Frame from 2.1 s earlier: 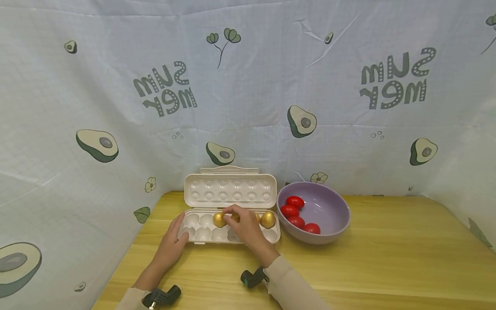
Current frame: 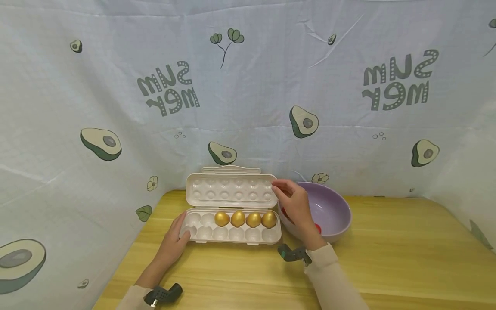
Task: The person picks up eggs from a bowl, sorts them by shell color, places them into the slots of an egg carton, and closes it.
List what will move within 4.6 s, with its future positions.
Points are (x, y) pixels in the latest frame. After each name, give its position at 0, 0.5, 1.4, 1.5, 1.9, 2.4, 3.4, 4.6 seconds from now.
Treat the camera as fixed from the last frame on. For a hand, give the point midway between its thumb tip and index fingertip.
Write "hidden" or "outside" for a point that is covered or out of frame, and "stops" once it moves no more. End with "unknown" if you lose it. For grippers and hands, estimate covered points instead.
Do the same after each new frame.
right hand: (282, 187) (300, 187) (301, 196) (301, 197) (300, 202) (298, 206) (296, 214) (294, 204)

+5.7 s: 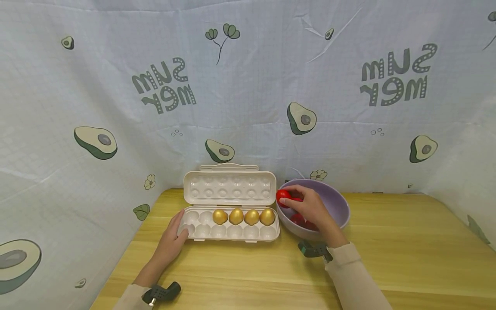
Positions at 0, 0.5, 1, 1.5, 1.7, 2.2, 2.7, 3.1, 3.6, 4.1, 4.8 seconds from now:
red egg: (284, 198) (282, 198) (280, 200) (278, 201) (277, 202) (276, 203) (275, 204) (275, 203) (275, 204) (274, 209) (270, 215)
right hand: (292, 197) (291, 197) (289, 198) (288, 200) (287, 201) (285, 202) (284, 203) (284, 202) (283, 204) (282, 209) (277, 217)

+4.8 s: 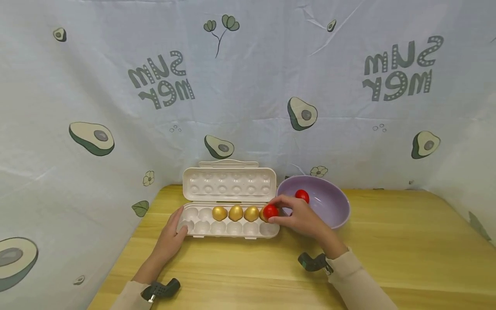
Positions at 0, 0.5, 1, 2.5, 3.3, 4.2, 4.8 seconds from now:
red egg: (270, 213) (269, 219) (269, 222) (267, 227) stops
right hand: (277, 215) (276, 221) (275, 224) (284, 210) (304, 202) (303, 213) (302, 218)

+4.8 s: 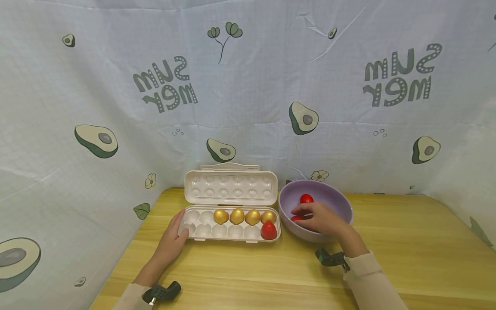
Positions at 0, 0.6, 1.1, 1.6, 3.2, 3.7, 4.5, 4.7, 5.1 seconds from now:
red egg: (298, 220) (297, 220) (298, 220) (297, 220) (295, 217) (294, 213) (295, 212) stops
right hand: (303, 221) (304, 223) (304, 223) (304, 223) (302, 219) (301, 216) (302, 213) stops

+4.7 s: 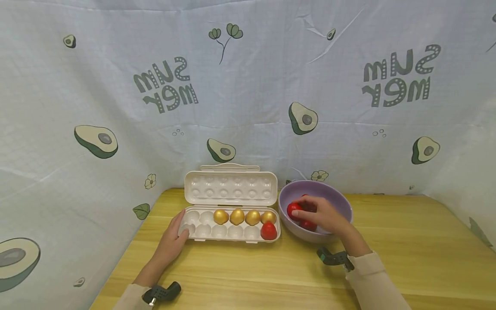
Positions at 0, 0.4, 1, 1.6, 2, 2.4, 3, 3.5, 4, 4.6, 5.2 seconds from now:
red egg: (295, 211) (295, 209) (292, 208) (292, 209) (291, 208) (291, 208) (291, 208) (288, 207) (281, 207) (272, 209) (266, 214)
right hand: (302, 211) (303, 210) (300, 210) (299, 209) (299, 209) (299, 209) (298, 208) (296, 207) (290, 207) (280, 207) (273, 214)

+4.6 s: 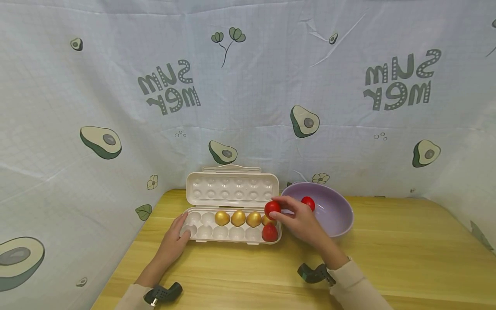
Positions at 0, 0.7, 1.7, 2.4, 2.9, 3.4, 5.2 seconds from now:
red egg: (273, 210) (267, 215) (266, 215) (264, 218) (261, 220) (260, 224) (253, 232)
right hand: (281, 209) (274, 215) (273, 215) (270, 219) (269, 221) (268, 224) (269, 229)

